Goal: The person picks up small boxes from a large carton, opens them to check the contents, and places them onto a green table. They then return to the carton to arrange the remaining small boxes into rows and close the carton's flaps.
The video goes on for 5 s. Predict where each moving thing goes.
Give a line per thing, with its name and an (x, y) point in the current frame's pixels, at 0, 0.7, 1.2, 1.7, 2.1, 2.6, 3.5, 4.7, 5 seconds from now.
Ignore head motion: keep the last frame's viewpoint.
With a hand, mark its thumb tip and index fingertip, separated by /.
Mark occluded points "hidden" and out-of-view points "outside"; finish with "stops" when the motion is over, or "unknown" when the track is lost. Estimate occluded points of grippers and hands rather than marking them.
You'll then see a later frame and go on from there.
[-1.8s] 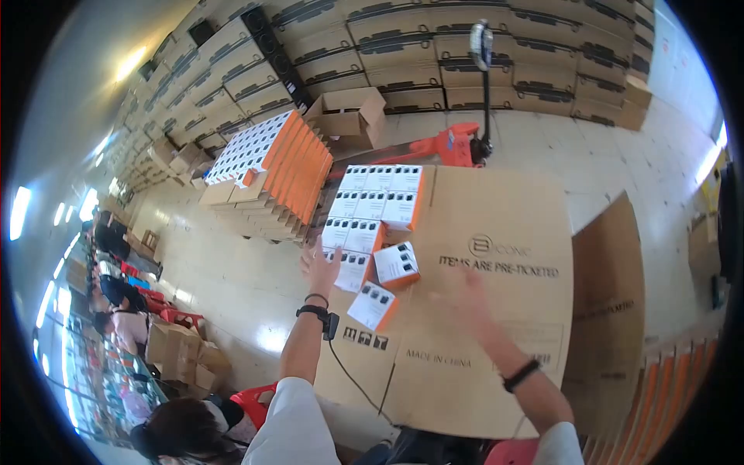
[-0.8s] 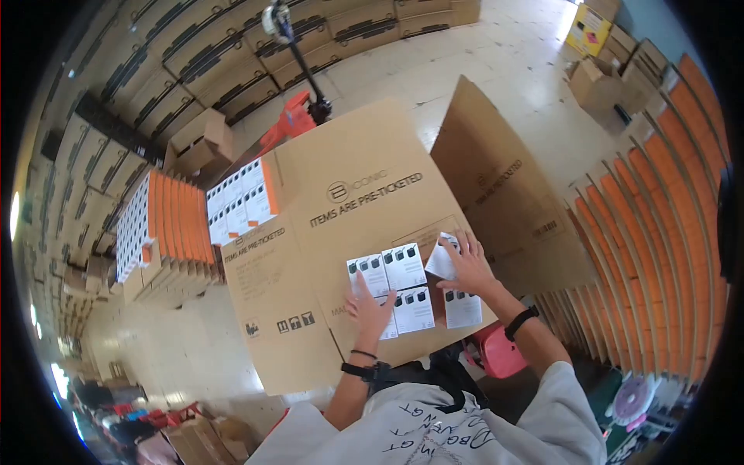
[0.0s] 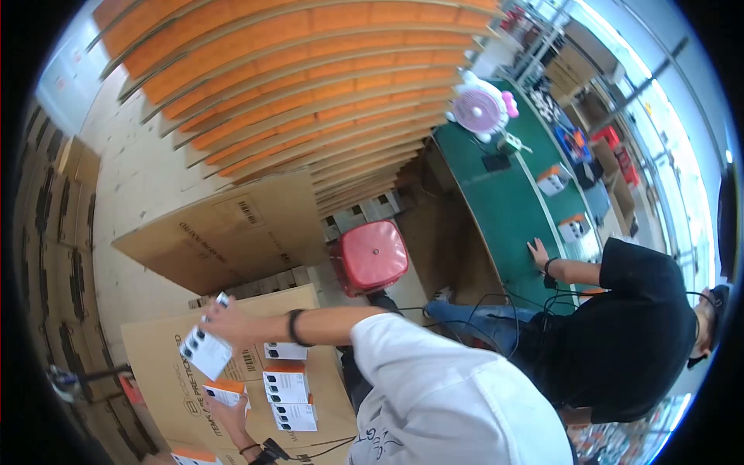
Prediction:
small white and orange box: (224, 395) (534, 254) (534, 254) (534, 254) (534, 254) (534, 254) hidden hidden hidden
small white and orange box: (206, 351) (548, 250) (553, 253) (558, 255) (561, 257) (561, 257) hidden hidden hidden
small white and orange box: (219, 314) (538, 274) (545, 301) (551, 327) (555, 348) (555, 348) hidden hidden hidden
small white and orange box: (295, 415) (295, 415) (295, 415) (308, 369) (322, 320) (510, 232) hidden hidden hidden
small white and orange box: (286, 385) (286, 385) (286, 385) (288, 387) (339, 302) (563, 289) hidden hidden hidden
small white and orange box: (285, 348) (285, 348) (285, 348) (287, 347) (360, 274) (539, 299) hidden hidden hidden
small white and orange box: outside outside outside outside outside outside outside (218, 463) (247, 413)
left hand: (248, 394)/(208, 380) (512, 269)/(514, 226) (273, 301)/(234, 295) (312, 393)/(276, 391) (338, 343)/(305, 307) (513, 240)/(494, 211) (206, 411)/(196, 412) (228, 455)/outside (260, 401)/(250, 418)
right hand: (241, 351)/(206, 321) (542, 253)/(565, 269) (357, 280)/(342, 244) (286, 363)/(278, 365) (357, 307)/(340, 282) (549, 281)/(559, 308) (308, 252)/(301, 241) (215, 419)/(201, 418) (254, 350)/(228, 349)

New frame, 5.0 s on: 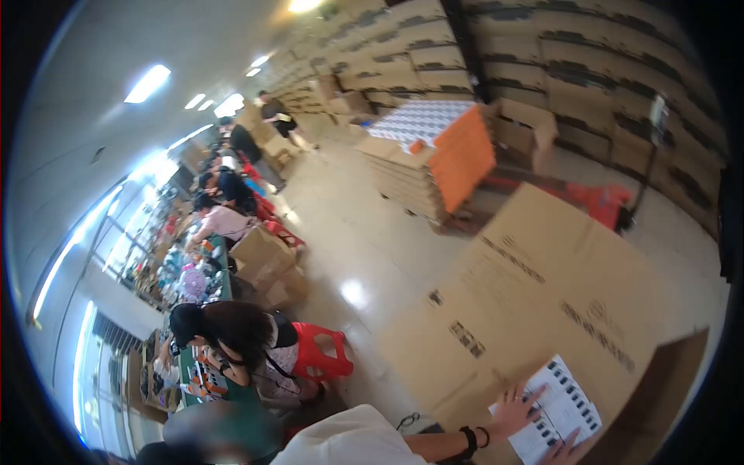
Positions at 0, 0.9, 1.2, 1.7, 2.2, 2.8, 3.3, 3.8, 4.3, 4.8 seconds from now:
small white and orange box: (549, 379) (542, 418) stops
left hand: (541, 407)/(545, 381) outside unknown
right hand: (558, 433)/(583, 421) outside unknown

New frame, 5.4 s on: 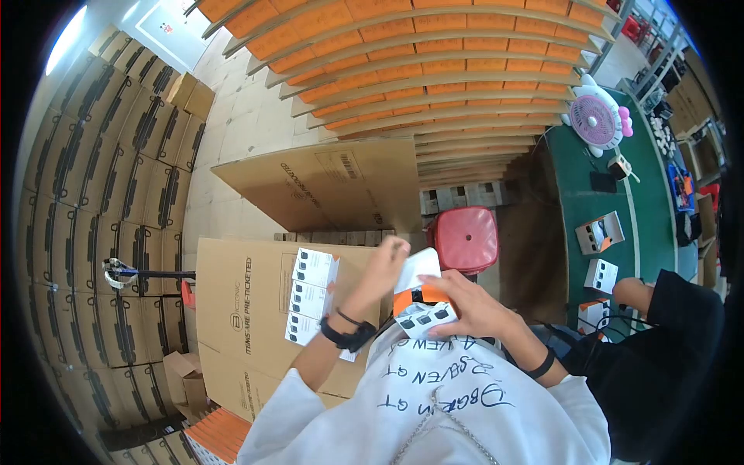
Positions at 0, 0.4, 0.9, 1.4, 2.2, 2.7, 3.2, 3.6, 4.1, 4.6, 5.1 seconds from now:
small white and orange box: (422, 305) (452, 280) (589, 193) (608, 195) stops
small white and orange box: (307, 300) (307, 300) (307, 300) (305, 297) (423, 311) (520, 305) (546, 278) (604, 275) (609, 264) stops
small white and orange box: (314, 267) (314, 267) (314, 267) (314, 267) (314, 267) (314, 267) (314, 267) (314, 267) (314, 267) (371, 262) (439, 289)
left hand: (405, 247)/(404, 246) (426, 266)/(422, 242) (394, 242)/(392, 230) (323, 304)/(286, 295) (398, 324)/(413, 288) (478, 260)/(502, 241) (508, 254)/(505, 241) (487, 240)/(484, 232) (319, 283)/(287, 280) (369, 286)/(337, 240) (427, 286)/(433, 265)
right hand: (435, 335)/(426, 278) (455, 304)/(478, 268) (581, 195)/(592, 203) (473, 210)/(479, 198) (441, 331)/(433, 261) (502, 337)/(522, 272) (520, 307)/(551, 272) (578, 282)/(593, 293) (554, 255)/(574, 264) (371, 269)/(371, 225) (449, 314)/(449, 243)

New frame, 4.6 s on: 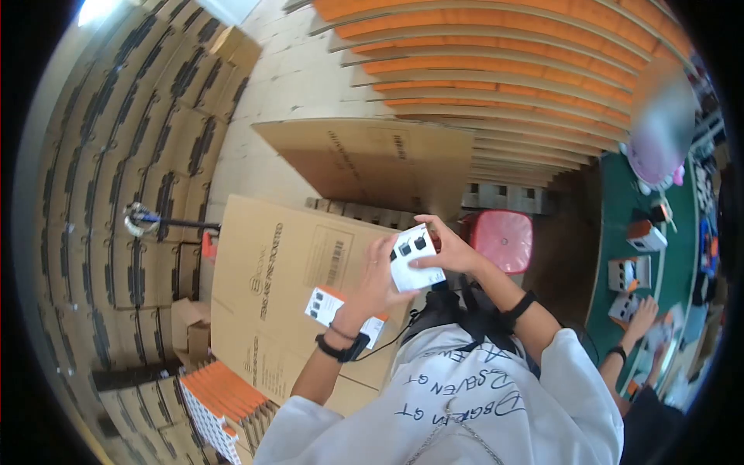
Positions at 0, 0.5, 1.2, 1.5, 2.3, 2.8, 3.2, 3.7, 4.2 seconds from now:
small white and orange box: (367, 329) (367, 329) (367, 329) (367, 329) (367, 329) (439, 285) (492, 314) (500, 306) (623, 277)
small white and orange box: (415, 258) (485, 306) (545, 293) (576, 277) (631, 317) (631, 317) (631, 317) hidden hidden
left hand: (409, 283)/(387, 232) (473, 300)/(481, 278) (517, 271)/(510, 240) (528, 242)/(526, 230) (355, 302)/(319, 307) (458, 320)/(406, 252) (490, 315)/(501, 282) (510, 260)/(501, 242) (504, 238)/(498, 217)
right hand: (415, 267)/(422, 219) (487, 332)/(503, 260) (522, 327)/(546, 276) (552, 293)/(582, 289) (542, 273)/(559, 264) (441, 306)/(457, 246) (517, 335)/(517, 271) (534, 337)/(542, 290) (615, 283)/(626, 293)

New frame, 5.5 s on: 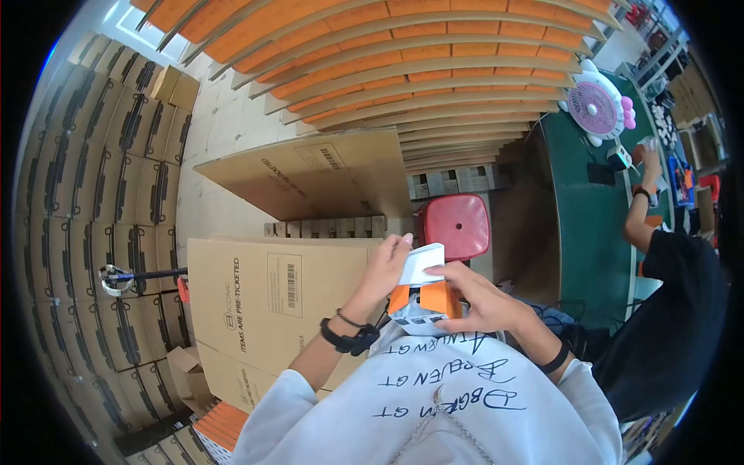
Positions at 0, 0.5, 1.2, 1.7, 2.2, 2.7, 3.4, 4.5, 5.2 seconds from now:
small white and orange box: (421, 296) (463, 251) hidden hidden hidden hidden hidden hidden hidden
large flat printed cardboard sheet: (267, 314) (267, 314) (275, 332) (263, 347) (240, 357) (224, 409) (113, 146) (286, 179) (310, 176)
left hand: (407, 239)/(412, 252) (419, 238)/(417, 230) (329, 425)/(336, 442) (348, 442)/(356, 454) (363, 451)/(364, 449) outside/(346, 462) (207, 318)/(225, 298) (337, 427)/(340, 417) (332, 348)/(316, 350)
right hand: (443, 326)/(434, 268) (492, 267)/(519, 245) (451, 221)/(458, 203) (342, 270)/(344, 245) (257, 350)/(253, 341) (281, 463)/(274, 443) unknown

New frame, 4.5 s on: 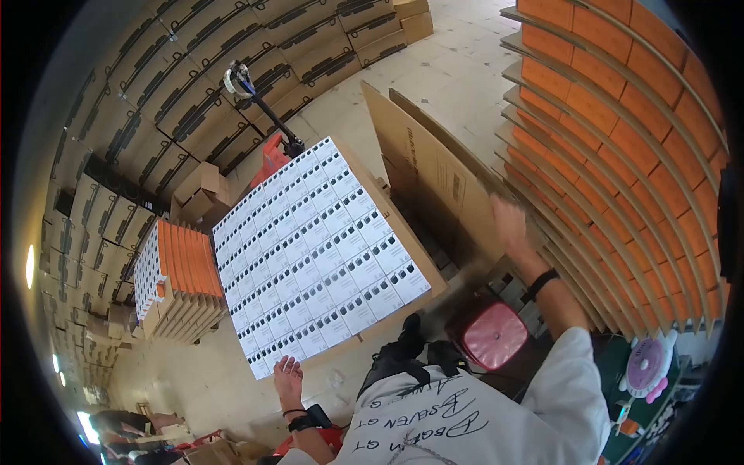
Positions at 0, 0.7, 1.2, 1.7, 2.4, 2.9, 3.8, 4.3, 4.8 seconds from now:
large flat printed cardboard sheet: (448, 180) (456, 194) stops
small white and orange box: (409, 282) (403, 282) (430, 301) (517, 362) (564, 437) (547, 446) hidden hidden hidden
small white and orange box: (382, 299) (382, 299) hidden hidden hidden hidden (380, 298) (391, 306) (392, 315)
small white and orange box: (357, 314) (357, 314) hidden hidden hidden hidden (356, 309) (360, 322) (364, 329)
left hand: (276, 361)/(285, 357) (347, 315)/(334, 303) (406, 287)/(403, 275) (520, 338)/(527, 328) (568, 434)/(578, 425) (561, 431)/(558, 425) (364, 333)/(341, 299) (352, 353)/(338, 317) (360, 345)/(356, 307)
right hand: (495, 208)/(496, 204) (407, 277)/(428, 252) (432, 305)/(448, 292) (502, 375)/(528, 344) (548, 431)/(558, 444) (532, 460)/(527, 460) (386, 319)/(364, 282) (374, 317)/(364, 302) (371, 311)/(367, 300)

